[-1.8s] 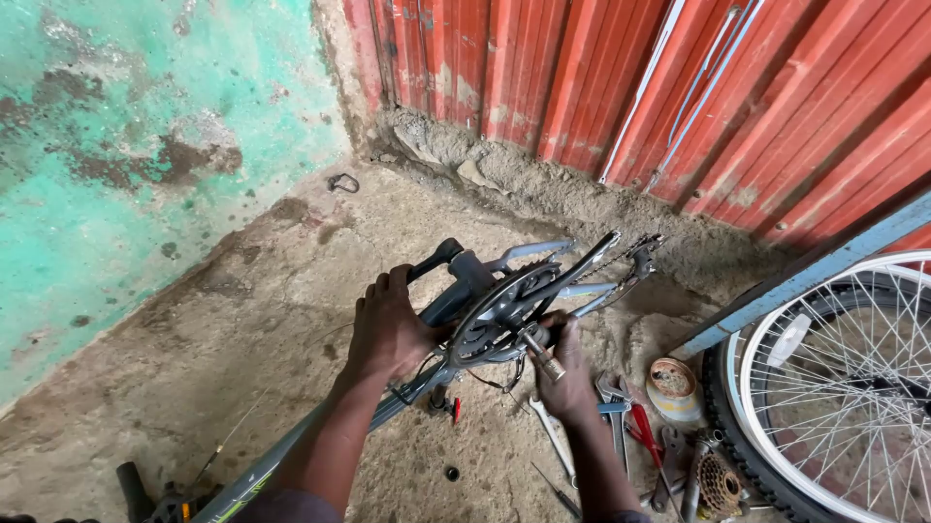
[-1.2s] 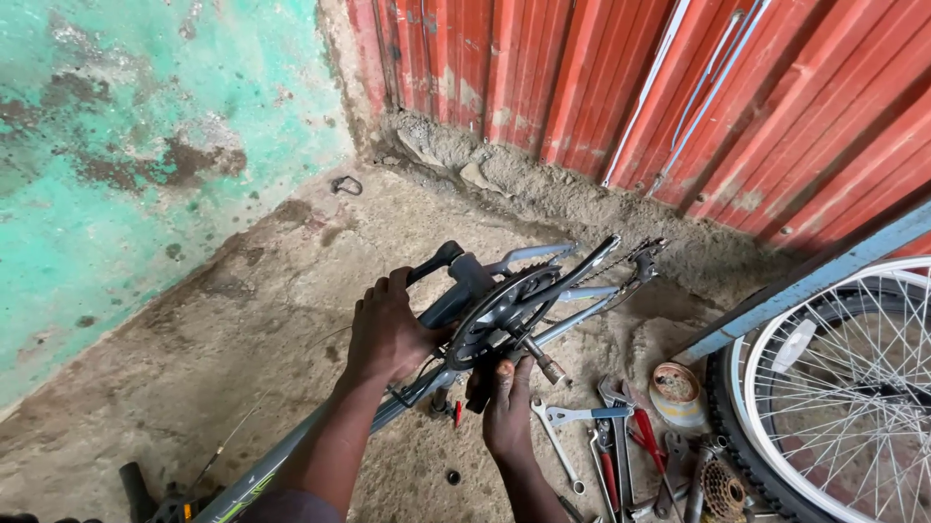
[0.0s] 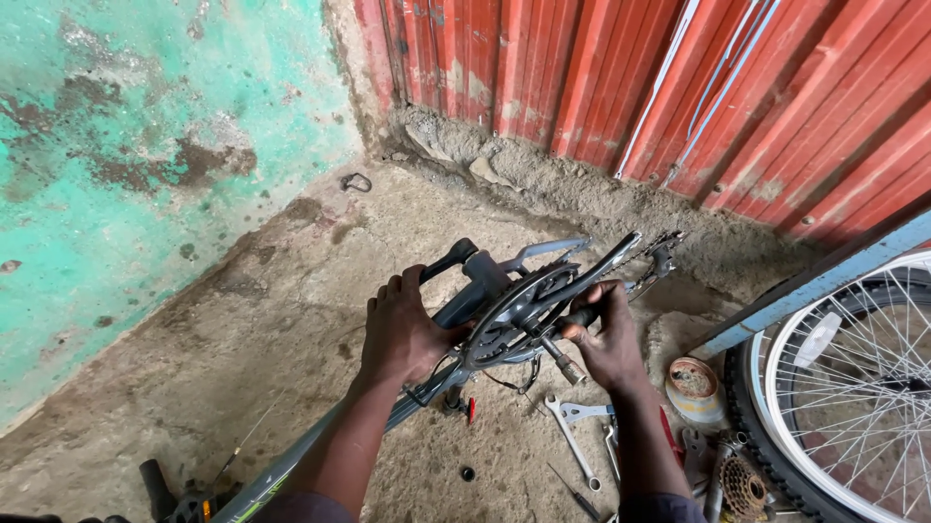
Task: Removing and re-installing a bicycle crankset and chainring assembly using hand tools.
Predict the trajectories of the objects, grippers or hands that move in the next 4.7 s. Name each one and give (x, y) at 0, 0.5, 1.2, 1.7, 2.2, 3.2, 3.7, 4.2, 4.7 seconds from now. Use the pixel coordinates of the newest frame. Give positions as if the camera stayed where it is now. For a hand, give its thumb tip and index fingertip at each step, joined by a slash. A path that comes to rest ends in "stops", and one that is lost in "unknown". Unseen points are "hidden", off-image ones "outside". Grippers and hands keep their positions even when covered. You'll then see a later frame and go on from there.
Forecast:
grey-blue bicycle frame: (452, 314) (450, 314) (450, 313) (441, 332) (425, 332) (461, 360) (473, 362) (467, 352) (457, 347)
black crankset with chainrings: (522, 311) (522, 311) (522, 311) (521, 318) (514, 316) (556, 323) (569, 330) (560, 322) (542, 318)
metal socket wrench: (559, 356) (553, 353) (555, 354) (559, 361) (543, 363) (593, 361) (604, 366) (600, 364) (590, 349)
left hand: (475, 327)/(418, 274) (475, 325)/(419, 270) (471, 329)/(417, 270) (443, 281)/(438, 304) (440, 257)/(407, 296) (463, 285)/(433, 328) (478, 277)/(462, 320) (468, 269)/(445, 307) (458, 264)/(431, 299)
right hand: (557, 339)/(583, 304) (556, 337)/(553, 334) (557, 334)/(575, 306) (554, 342)/(580, 307) (538, 352)/(538, 350) (576, 362)/(566, 328) (586, 366)/(584, 320) (575, 370)/(546, 356) (569, 344)/(521, 355)

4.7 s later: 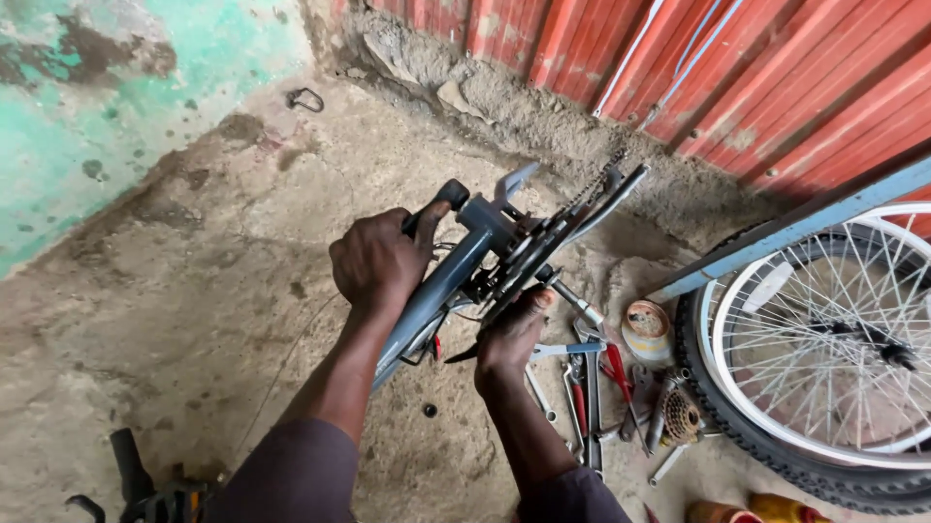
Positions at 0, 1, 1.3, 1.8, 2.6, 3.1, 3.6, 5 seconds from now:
grey-blue bicycle frame: (432, 295) (447, 282) (378, 347) (388, 326) (409, 359) (380, 341) (381, 341) (399, 315)
black crankset with chainrings: (527, 266) (524, 258) (533, 243) (515, 249) (561, 228) (520, 261) (522, 257) (509, 263)
metal socket wrench: (572, 299) (551, 281) (548, 279) (549, 277) (552, 279) hidden hidden (561, 280)
left hand: (436, 203)/(404, 241) (476, 268)/(424, 252) (498, 296)/(462, 244) (473, 316)/(457, 310) (577, 280)/(590, 208) (483, 337)/(446, 288) (481, 339)/(422, 262) (485, 333)/(462, 309)
right hand: (552, 294)/(499, 303) (533, 279)/(523, 286) (501, 289)/(516, 287) (552, 286)/(548, 249) (560, 247)/(563, 225) (550, 207)/(589, 192) (557, 219)/(588, 214) (559, 153)/(547, 176)

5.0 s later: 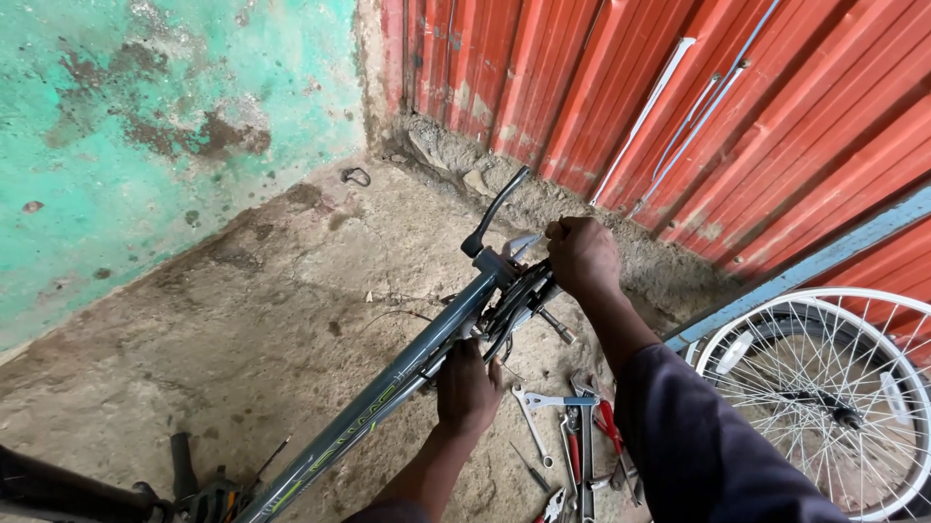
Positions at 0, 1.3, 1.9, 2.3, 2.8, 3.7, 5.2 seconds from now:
grey-blue bicycle frame: (431, 338) (453, 313) (457, 313) (455, 315) (452, 319) (451, 324) (467, 323)
black crankset with chainrings: (516, 302) (525, 293) (531, 290) (525, 293) (530, 292) (533, 292) (535, 304)
metal socket wrench: (554, 324) (554, 324) (554, 324) (554, 324) (554, 324) (552, 314) (562, 341)
left hand: (495, 358)/(479, 339) (520, 326)/(495, 351) (521, 335)/(496, 359) (517, 332)/(495, 362) (505, 344)/(488, 357) (491, 360)/(485, 372) (494, 193)/(476, 203)
right hand: (553, 228)/(545, 243) (650, 110)/(587, 171) (577, 162)/(581, 149) (585, 205)/(587, 203) (569, 251)/(572, 272) (541, 323)/(555, 297) (561, 345)/(525, 339)

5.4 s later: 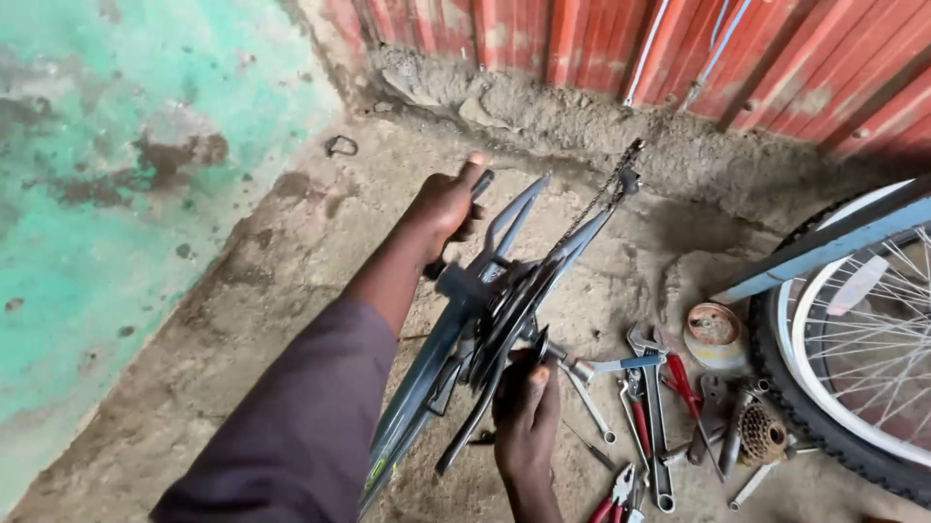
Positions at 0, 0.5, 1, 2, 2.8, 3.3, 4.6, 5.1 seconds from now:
grey-blue bicycle frame: (433, 353) (427, 337) (424, 330) (453, 336) (418, 339) (422, 332) (460, 341) (428, 328)
black crankset with chainrings: (509, 320) (513, 290) (509, 310) (533, 334) (506, 325) (505, 322) (544, 339) (508, 323)
metal socket wrench: (561, 357) (542, 345) (546, 357) (568, 386) (549, 378) (546, 371) (593, 396) (551, 371)
left hand: (476, 153)/(483, 195) (357, 246)/(378, 216) (402, 248)/(376, 309) (441, 251)/(440, 291) (435, 225)/(428, 285) (434, 228)/(422, 278) (457, 259)/(446, 293) (427, 246)/(438, 269)
right hand: (542, 371)/(505, 365) (524, 352)/(527, 343) (514, 346)/(527, 343) (541, 374)/(547, 400) (520, 361)/(528, 355) (516, 366)/(492, 388) (520, 414)/(510, 419) (518, 367)/(489, 387)

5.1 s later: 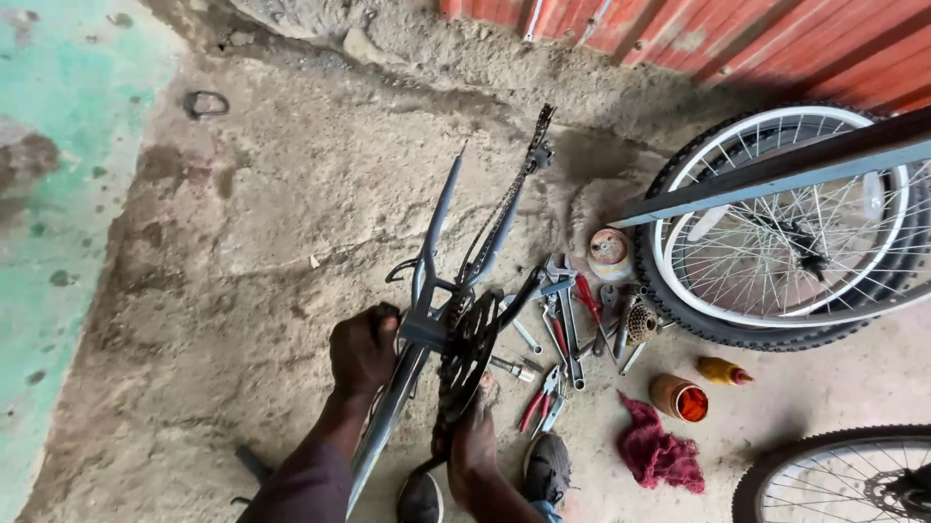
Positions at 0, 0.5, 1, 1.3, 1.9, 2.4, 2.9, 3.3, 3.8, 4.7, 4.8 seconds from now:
grey-blue bicycle frame: (404, 375) (413, 366) (409, 400) (426, 429) (424, 392) (442, 389) (430, 390) (415, 422) (404, 444) (418, 486) (428, 468)
black crankset with chainrings: (470, 353) (472, 350) (473, 355) (480, 393) (474, 364) (500, 349) (492, 347) (485, 368) (476, 373) (483, 447) (485, 436)
metal socket wrench: (508, 366) (512, 365) (515, 367) (517, 373) (515, 382) (537, 364) (529, 359) (521, 378) (515, 385) (519, 445) (519, 432)
left hand: (389, 316)/(398, 318) (394, 312)/(398, 325) (381, 361)/(351, 357) (457, 478)/(436, 454) (444, 410)/(417, 410) (432, 421)/(435, 421) (427, 426)/(415, 419) outside outside (426, 508)/(389, 493) (457, 498)/(421, 475)
right hand: (485, 387)/(462, 396) (485, 370)/(441, 404) (467, 404)/(458, 374) (469, 389)/(453, 402) (477, 400)/(455, 390) (495, 387)/(475, 378) (483, 387)/(474, 376) (470, 398)/(453, 402) (464, 387)/(454, 409) (468, 444)/(432, 459) (478, 443)/(438, 442)

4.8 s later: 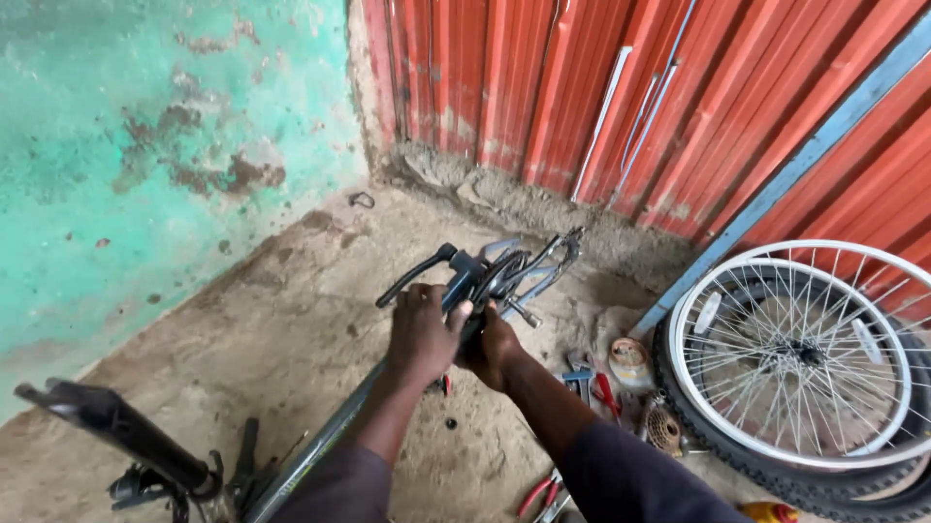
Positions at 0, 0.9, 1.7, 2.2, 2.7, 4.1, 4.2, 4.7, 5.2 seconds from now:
grey-blue bicycle frame: (448, 301) (422, 337) (411, 348) (423, 362) (390, 369) (385, 331) (397, 322) stops
black crankset with chainrings: (498, 279) (502, 286) (498, 282) (483, 298) (476, 313) (487, 282) (495, 278) (493, 283) (497, 287)
metal socket wrench: (521, 311) (521, 318) (501, 312) hidden hidden (500, 316) stops
left hand: (466, 307)/(443, 293) (482, 303)/(472, 295) (477, 304)/(469, 296) (455, 309)/(446, 284) (108, 492)/outside (473, 303)/(448, 276) (470, 294)/(455, 278) (459, 294)/(454, 281) (462, 294)/(454, 284)
right hand: (489, 301)/(456, 313) (507, 328)/(487, 331) (500, 329)/(500, 302) (477, 298)/(503, 276) (461, 315)/(481, 287) (544, 272)/(546, 276) (519, 322)/(515, 301) (486, 333)/(505, 324) (491, 322)/(510, 328)

